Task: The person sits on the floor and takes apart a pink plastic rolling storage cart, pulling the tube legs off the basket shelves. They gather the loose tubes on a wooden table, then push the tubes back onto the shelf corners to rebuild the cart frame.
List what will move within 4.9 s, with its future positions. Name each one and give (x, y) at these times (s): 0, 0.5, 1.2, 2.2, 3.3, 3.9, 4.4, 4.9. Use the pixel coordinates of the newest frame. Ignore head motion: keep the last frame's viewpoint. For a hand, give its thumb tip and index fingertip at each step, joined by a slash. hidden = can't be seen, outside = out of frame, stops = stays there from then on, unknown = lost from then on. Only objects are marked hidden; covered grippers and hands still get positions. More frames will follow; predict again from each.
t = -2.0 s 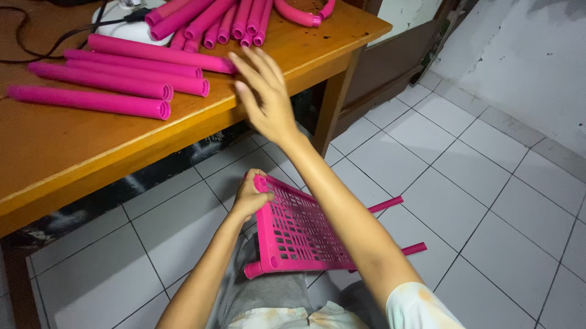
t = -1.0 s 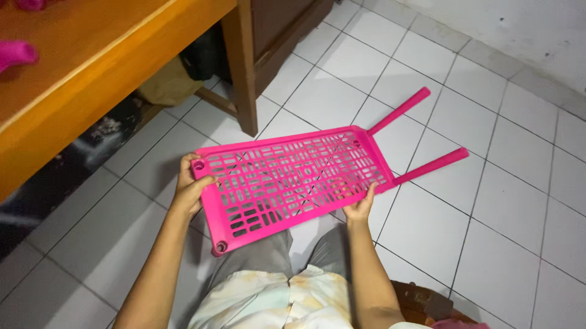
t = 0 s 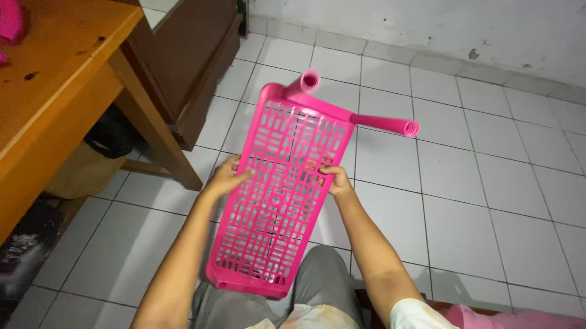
pink plastic basket shelf: (279, 192) (271, 173) (279, 189) (274, 202) (277, 199) (283, 223) (275, 226) (246, 252)
pink plastic tube: (300, 87) (345, 103) (340, 107) (337, 152) (332, 133) (326, 136) (331, 140) (252, 146)
pink plastic tube: (385, 124) (362, 111) (320, 86) (319, 103) (340, 118) (329, 127) (332, 126) (226, 112)
left hand: (253, 173)/(243, 156) (261, 141)/(247, 140) (284, 182)/(273, 183) (263, 157)/(252, 132) (285, 170)/(280, 169) (287, 152)/(274, 134) (285, 143)/(271, 146) (217, 175)/(213, 173)
right hand: (323, 170)/(317, 152) (303, 141)/(334, 118) (292, 112)/(306, 115) (299, 138)/(290, 145) (314, 119)/(315, 111) (302, 130)/(305, 124) (326, 123)/(314, 120) (253, 182)/(251, 133)

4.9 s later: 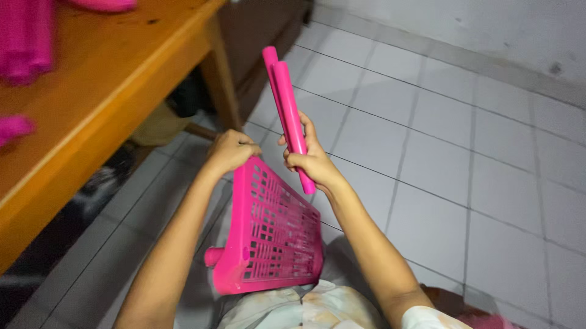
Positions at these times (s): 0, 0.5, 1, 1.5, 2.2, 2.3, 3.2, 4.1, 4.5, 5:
pink plastic basket shelf: (273, 228) (255, 248) (244, 214) (233, 197) (227, 195) (225, 195) (232, 193) (230, 199) (242, 190) (296, 185)
pink plastic tube: (295, 128) (183, 86) outside outside outside outside outside outside outside hidden
pink plastic tube: (277, 91) (124, 100) outside outside outside outside outside stops
left hand: (258, 152)/(254, 150) (221, 188)/(220, 189) (171, 177)/(176, 172) (146, 165)/(153, 159) (133, 171)/(141, 163) (132, 170)/(140, 162) (129, 180)/(120, 171) (109, 178)/(108, 169) (150, 171)/(157, 163) (203, 159)/(211, 155)
right hand: (290, 162)/(295, 115) (209, 138)/(202, 107) (81, 92)/(35, 57) (58, 78)/(12, 67) (38, 66)/(4, 46) (40, 73)/(6, 54) outside (13, 229)/outside (262, 140)/(263, 102) (365, 179)/(358, 176)

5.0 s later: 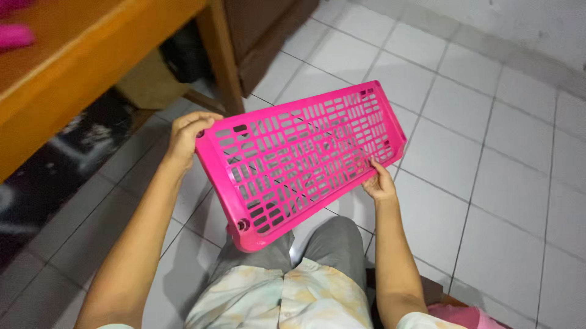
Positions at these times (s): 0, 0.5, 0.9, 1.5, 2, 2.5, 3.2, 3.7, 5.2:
pink plastic basket shelf: (302, 160) (363, 155) (365, 165) (353, 162) (344, 165) (342, 164) (341, 150) stops
left hand: (210, 122)/(219, 120) (283, 148)/(279, 143) (290, 162)/(283, 155) (281, 169)/(264, 159) (271, 166)/(261, 157) (271, 165)/(257, 152) (306, 149)/(306, 144) (149, 163)/(154, 143) outside
right hand: (373, 160)/(365, 156) (407, 197)/(406, 193) (398, 204)/(398, 202) (395, 204)/(395, 205) (406, 213)/(421, 214) (406, 216)/(423, 209) (362, 157)/(375, 142) (207, 165)/(187, 141) outside

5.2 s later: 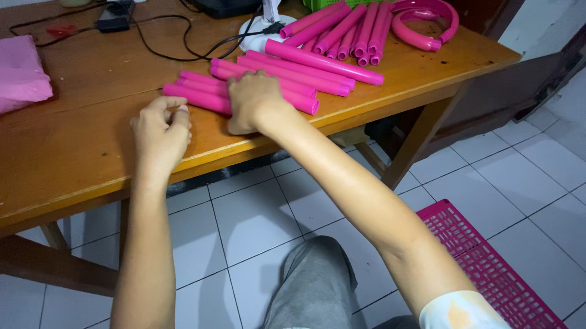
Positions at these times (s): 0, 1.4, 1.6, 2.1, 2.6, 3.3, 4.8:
pink plastic tube: (209, 101) (156, 123) (159, 126) (171, 137) (304, 158) (414, 203) (414, 218)
pink plastic tube: (215, 91) (160, 106) (164, 107) (177, 117) (318, 143) (431, 199) (422, 218)
pink plastic tube: (218, 83) hidden hidden (184, 114) (323, 144) (432, 205) (422, 222)
pink plastic tube: (266, 90) (254, 83) (253, 83) (232, 64) (387, 182) (512, 265) (513, 258)
left hand: (183, 107)/(185, 103) (151, 81)/(155, 94) (154, 81)/(161, 92) (169, 91)/(189, 89) (327, 144)/(331, 121) (443, 213)/(437, 196) (428, 229)/(424, 216)
right hand: (231, 126)/(238, 87) (268, 99)/(268, 80) (264, 91)/(271, 78) (259, 92)/(260, 71) (410, 202)/(390, 174) (548, 294)/(515, 263) (463, 244)/(472, 242)

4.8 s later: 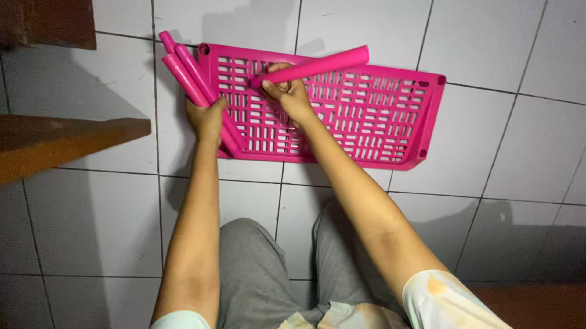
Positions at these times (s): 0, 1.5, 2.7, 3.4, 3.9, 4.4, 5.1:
pink plastic tube: (200, 103) (200, 119) (203, 123) (197, 124) (194, 152) (169, 157) (181, 136)
pink plastic tube: (205, 93) (206, 104) (208, 108) (196, 106) (188, 131) (162, 133) (178, 115)
pink plastic tube: (211, 97) hidden hidden (207, 112) (213, 138) (246, 138) (263, 107)
pink plastic tube: (309, 69) (244, 10) (204, 34) (205, 21) stops
left hand: (224, 100)/(206, 87) (223, 114)/(214, 95) (225, 117)/(215, 98) (213, 110)/(207, 106) (201, 134)/(198, 126) (185, 138)/(182, 130) (202, 119)/(194, 113)
right hand: (264, 83)/(270, 71) (222, 57)/(228, 40) (216, 65)/(224, 46) (232, 76)/(248, 90) (245, 172)/(232, 151) (284, 134)/(272, 122) (223, 120)/(225, 107)

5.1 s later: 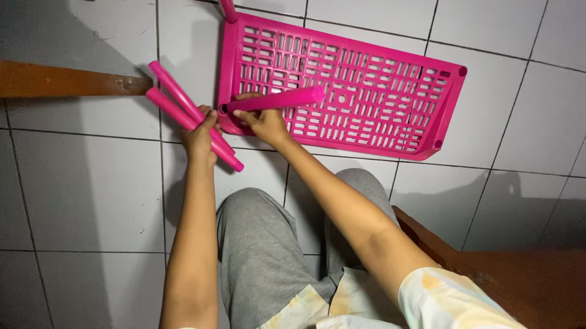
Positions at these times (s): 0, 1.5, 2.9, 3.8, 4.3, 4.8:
pink plastic basket shelf: (341, 89) (341, 89) (340, 90) (288, 105) stops
pink plastic tube: (195, 130) (203, 133) (279, 169) (308, 103) (284, 79) (304, 100)
pink plastic tube: (191, 109) (196, 112) (275, 156) (323, 82) (327, 90) (401, 91)
pink plastic tube: (275, 101) (213, 114) (202, 108) (118, 138) stops
pink plastic tube: (228, 9) (228, 9) (218, 2) (131, 26) stops
left hand: (215, 113)/(207, 107) (216, 115)/(211, 111) (283, 146)/(282, 146) (329, 90)/(328, 91) (304, 61)/(302, 59) (329, 88)/(323, 92)
right hand: (237, 113)/(238, 100) (225, 113)/(220, 98) (364, 115)/(388, 97) (328, 135)/(316, 127) (350, 142)/(340, 122) (379, 105)/(387, 83)

